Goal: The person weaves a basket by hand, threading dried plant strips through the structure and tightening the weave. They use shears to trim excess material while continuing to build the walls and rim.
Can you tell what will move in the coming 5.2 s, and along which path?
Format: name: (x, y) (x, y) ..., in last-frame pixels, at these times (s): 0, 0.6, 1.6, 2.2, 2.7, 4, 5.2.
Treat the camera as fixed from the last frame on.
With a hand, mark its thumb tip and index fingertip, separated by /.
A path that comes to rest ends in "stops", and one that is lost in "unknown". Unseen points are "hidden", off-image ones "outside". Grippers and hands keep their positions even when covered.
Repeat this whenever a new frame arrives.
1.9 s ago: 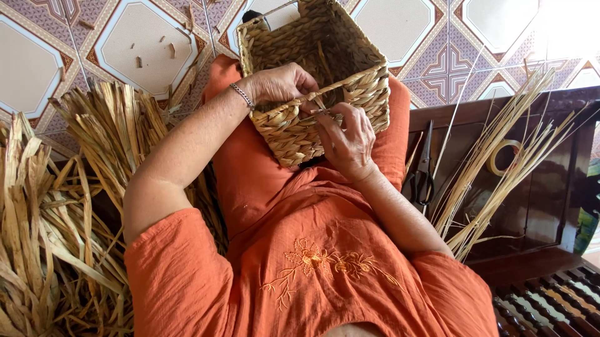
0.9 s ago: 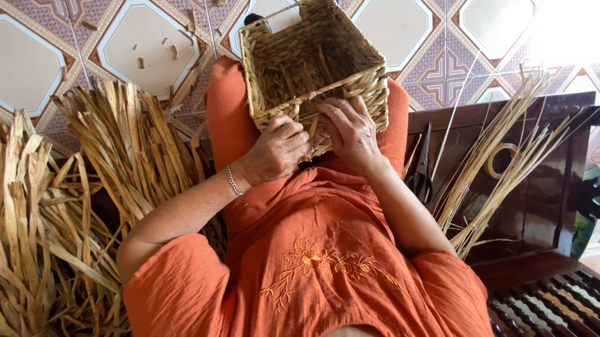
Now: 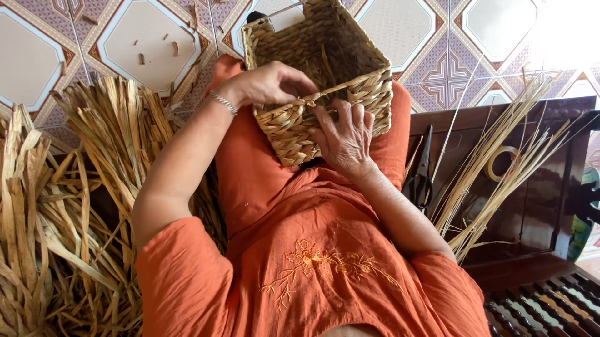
dried plant weaving strip: (309, 102) (310, 101) (316, 107) (315, 107) (314, 109) (313, 126) (297, 113)
left hand: (304, 101)/(315, 91) (301, 102)/(311, 95) (310, 103)/(315, 99) (310, 115)/(313, 111) (309, 112)/(314, 110) (293, 92)/(295, 89) (289, 109)/(283, 115)
right hand: (310, 128)/(318, 106) (321, 136)/(315, 121) (324, 136)/(315, 123) (324, 136)/(317, 122) (323, 135)/(315, 122) (317, 142)/(317, 139) (314, 121)/(309, 114)

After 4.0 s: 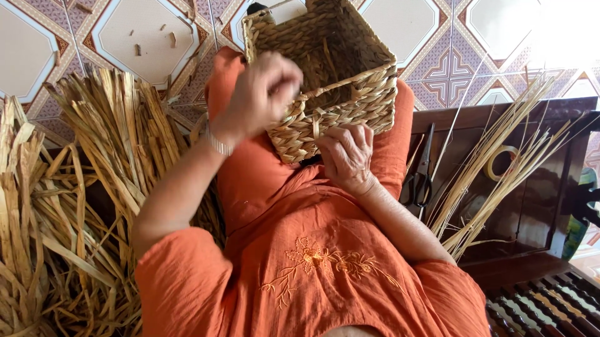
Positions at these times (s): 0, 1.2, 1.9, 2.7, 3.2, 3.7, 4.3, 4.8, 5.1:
square woven basket: (321, 79) (315, 80) (320, 78) (348, 91) (354, 95) (346, 95) stops
dried plant weaving strip: (316, 124) (300, 112) (310, 102) (379, 153) (346, 135) (345, 136) (344, 140) stops
left hand: (296, 90)/(298, 87) (291, 107)/(285, 112) (303, 103)/(315, 98) (335, 135)/(348, 131) (348, 135)/(348, 123) (338, 133)/(344, 127) (338, 138)/(345, 133) (336, 142)/(341, 135) (343, 140)/(347, 137)
right hand: (320, 141)/(320, 138) (317, 120)/(312, 113) (313, 126)/(312, 109) (370, 153)/(377, 142) (356, 161)/(355, 149) (354, 162)/(355, 153) stops

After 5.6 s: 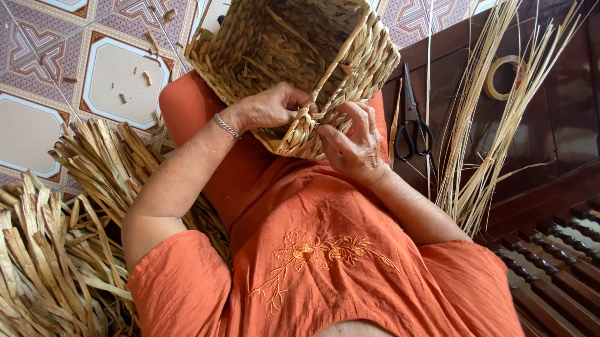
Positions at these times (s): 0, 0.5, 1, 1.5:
dried plant weaving strip: (314, 116) (316, 118) (321, 130) (307, 110)
left hand: (314, 121)/(318, 120) (312, 119)/(318, 101) (314, 133)/(311, 98) (302, 129)/(311, 115)
right hand: (330, 134)/(322, 127) (316, 127)/(325, 128) (324, 137)/(329, 137) (314, 107)/(319, 105)

